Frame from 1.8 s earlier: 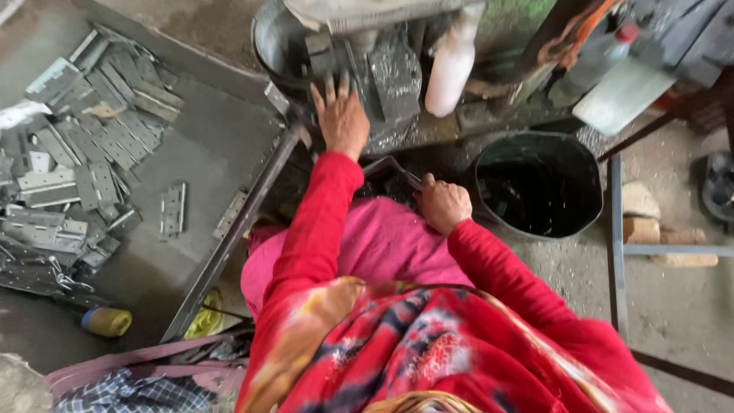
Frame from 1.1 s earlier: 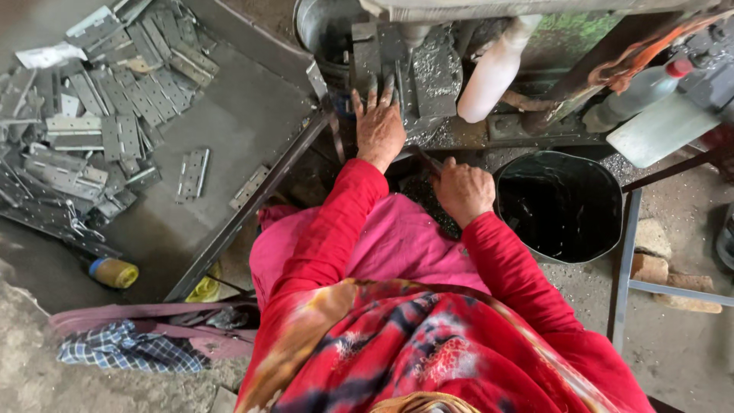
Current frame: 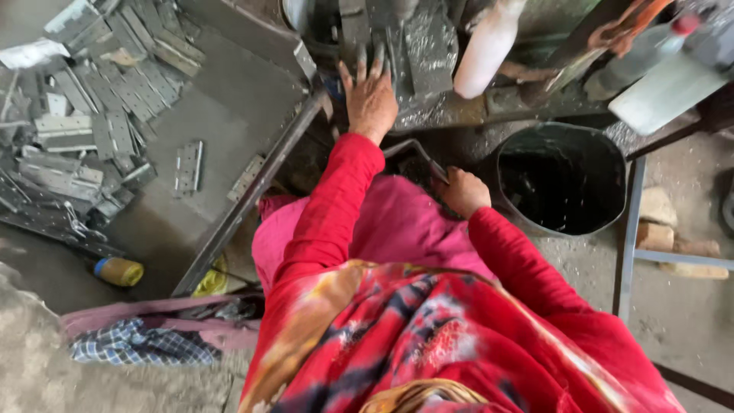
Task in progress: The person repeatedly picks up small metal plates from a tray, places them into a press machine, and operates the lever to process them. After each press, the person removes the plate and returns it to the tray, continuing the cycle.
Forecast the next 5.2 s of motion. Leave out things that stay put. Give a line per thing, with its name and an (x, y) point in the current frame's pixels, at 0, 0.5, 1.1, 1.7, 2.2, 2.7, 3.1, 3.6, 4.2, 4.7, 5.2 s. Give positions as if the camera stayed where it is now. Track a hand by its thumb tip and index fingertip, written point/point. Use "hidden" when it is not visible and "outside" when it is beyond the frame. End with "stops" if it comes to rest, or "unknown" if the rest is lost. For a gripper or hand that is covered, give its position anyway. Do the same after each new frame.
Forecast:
bent metal press lever: (431, 163) (442, 145) (434, 145) (433, 151) (430, 152) stops
steel hinge with holes: (378, 52) (392, 96) (394, 92) (387, 78) (383, 70) (381, 69) (382, 71) (381, 70) (381, 69) (383, 55) (380, 46)
left hand: (388, 86)/(386, 64) (409, 106)/(398, 98) (409, 121)/(396, 96) (407, 104)/(390, 80) (403, 96)/(385, 74) (393, 91)/(383, 71) (395, 92)/(387, 76) (392, 93)/(386, 82) (396, 96)/(385, 80) (399, 85)/(389, 76) (393, 78)/(387, 66)
right hand: (431, 183)/(450, 183) (441, 145)/(457, 142) (438, 150)/(452, 149) (433, 163)/(452, 156) (431, 173)/(451, 167) (433, 174)/(451, 169) (433, 172)/(452, 168) (433, 172)/(453, 169) (435, 174)/(453, 171) (436, 177)/(456, 181) (436, 174)/(455, 175)

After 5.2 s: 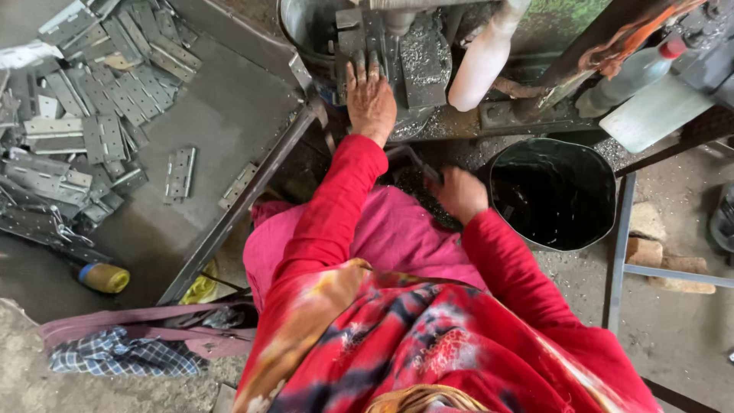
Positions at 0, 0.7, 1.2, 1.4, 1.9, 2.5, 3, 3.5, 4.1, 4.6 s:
steel hinge with holes: (372, 55) (374, 44) (372, 38) hidden hidden hidden hidden hidden hidden hidden
steel hinge with holes: (179, 174) (179, 174) (179, 174) (179, 174) (187, 175) (205, 179) (271, 145) (436, 132) (429, 134) (375, 65)
left hand: (385, 86)/(379, 75) (387, 80)/(382, 69) (389, 78)/(381, 59) (332, 119)/(331, 104) (199, 193)/(178, 188) (208, 195)/(192, 185) (264, 143)/(257, 143) (431, 135)/(427, 121) (408, 137)/(407, 127) (381, 89)/(370, 58)
right hand: (426, 182)/(445, 183) (429, 181)/(447, 188) (428, 191)/(444, 194) (436, 189)/(449, 176) (445, 160)/(452, 159) (446, 162)/(452, 163) (427, 165)/(438, 166) (428, 168)/(455, 112) (449, 144)/(442, 122) (434, 143)/(443, 140)

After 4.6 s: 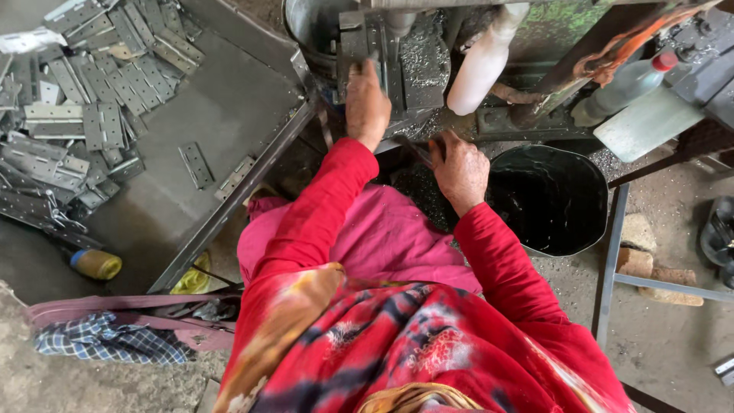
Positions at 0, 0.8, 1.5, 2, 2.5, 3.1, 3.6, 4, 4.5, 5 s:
bent metal press lever: (417, 151) (416, 164) (420, 159) (422, 162) (423, 164) (416, 156) (421, 159) (412, 150) (422, 175) (418, 169)
steel hinge with holes: (376, 63) (371, 83) (370, 65) (374, 58) (374, 45) (376, 127) (393, 84) (375, 81) (375, 80) (371, 62)
left hand: (382, 88)/(372, 57) (395, 115)/(383, 101) (388, 97)/(381, 85) (386, 91)/(382, 78) (385, 85)/(381, 76) (385, 147)/(385, 129) (415, 89)/(403, 70) (398, 106)/(379, 83) (386, 107)/(380, 86) (384, 97)/(382, 78)
right hand: (432, 142)/(442, 139) (421, 182)/(438, 178) (426, 179)/(446, 183) (425, 182)/(445, 187) (428, 185)/(448, 190) (428, 157)/(446, 145) (432, 150)/(447, 141) (421, 154)/(439, 146) (418, 192)/(436, 194) (418, 186)/(436, 191)

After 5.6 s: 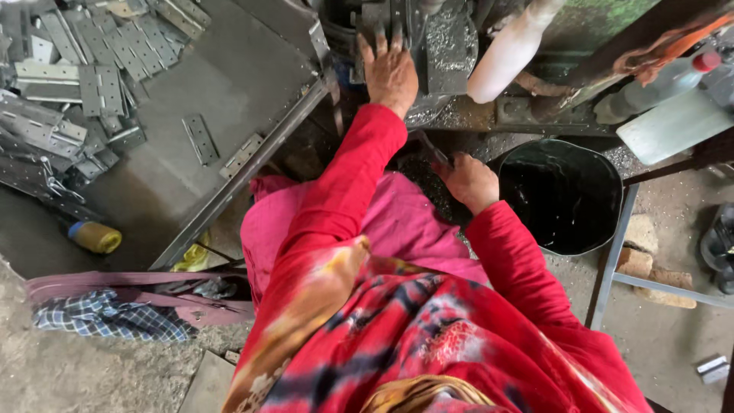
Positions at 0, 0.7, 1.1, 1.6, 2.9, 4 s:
bent metal press lever: (434, 150) (442, 143) (437, 154) (432, 135) hidden (446, 133)
steel hinge with holes: (392, 25) (398, 21) (380, 38) hidden hidden hidden
steel hinge with holes: (241, 155) (241, 155) (241, 155) (240, 126) (475, 110) (417, 76)
left hand: (403, 69)/(403, 48) (419, 56)/(409, 28) (406, 57)/(395, 38) (240, 126)/(236, 115) (466, 121)/(463, 101) (429, 100)/(411, 83)
right hand: (436, 173)/(456, 175) (444, 158)/(466, 162) (438, 175)/(456, 173) (457, 130)/(465, 135) (462, 137)/(488, 97) (446, 146)/(464, 137)

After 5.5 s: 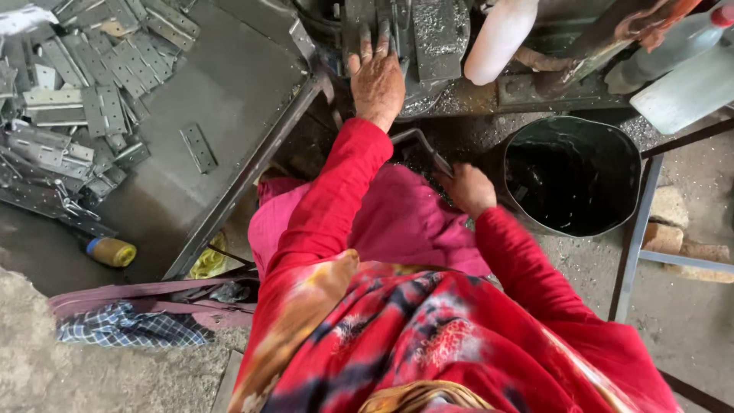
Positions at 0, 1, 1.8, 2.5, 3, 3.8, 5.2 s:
bent metal press lever: (432, 153) (432, 151) (428, 140) (434, 129) (428, 125) (429, 155) (433, 152)
steel hinge with holes: (384, 40) (380, 22) (385, 70) (398, 65) (388, 56) (384, 50) (380, 17)
left hand: (398, 58)/(390, 42) (393, 58)/(389, 46) (399, 103)/(391, 74) (416, 76)/(405, 53) (415, 85)/(389, 57) (395, 83)/(391, 62) (393, 55)/(390, 25)
right hand: (432, 167)/(452, 169) (436, 170)/(453, 175) (439, 144)/(458, 129) (442, 128)/(459, 129) (431, 137)/(454, 127) (434, 175)/(452, 172) (435, 177)/(450, 175)

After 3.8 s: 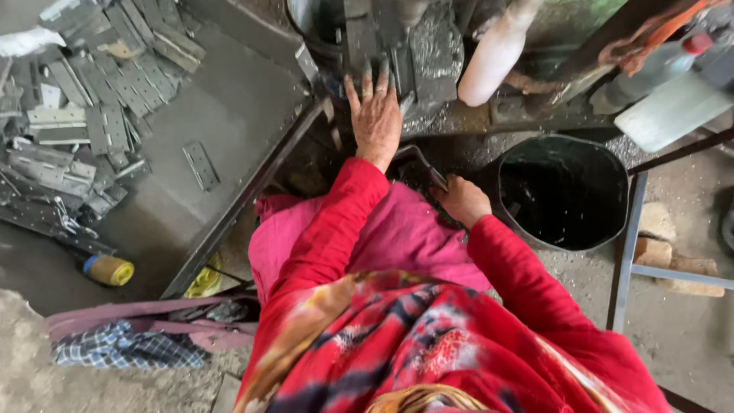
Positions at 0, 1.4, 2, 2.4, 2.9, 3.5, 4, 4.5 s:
bent metal press lever: (428, 168) (431, 165) (428, 142) (432, 141) (431, 141) (427, 141) hidden hidden
steel hinge with holes: (383, 69) (380, 39) hidden hidden hidden hidden hidden hidden
steel hinge with holes: (201, 165) (201, 165) (236, 142) (281, 129) (273, 129) (375, 115) (454, 138) (458, 139)
left hand: (394, 99)/(390, 80) (392, 73)/(389, 46) (245, 153)/(229, 149) (278, 142)/(254, 130) (269, 148)/(254, 133) (364, 118)/(347, 93) (431, 142)/(430, 119) (426, 132)/(410, 108)
right hand: (432, 187)/(450, 184) (433, 189)/(448, 187) (439, 148)/(453, 148) (442, 150)/(454, 152) (441, 150)/(452, 150) (430, 155)/(445, 115) (435, 156)/(443, 118) (456, 149)/(448, 127)

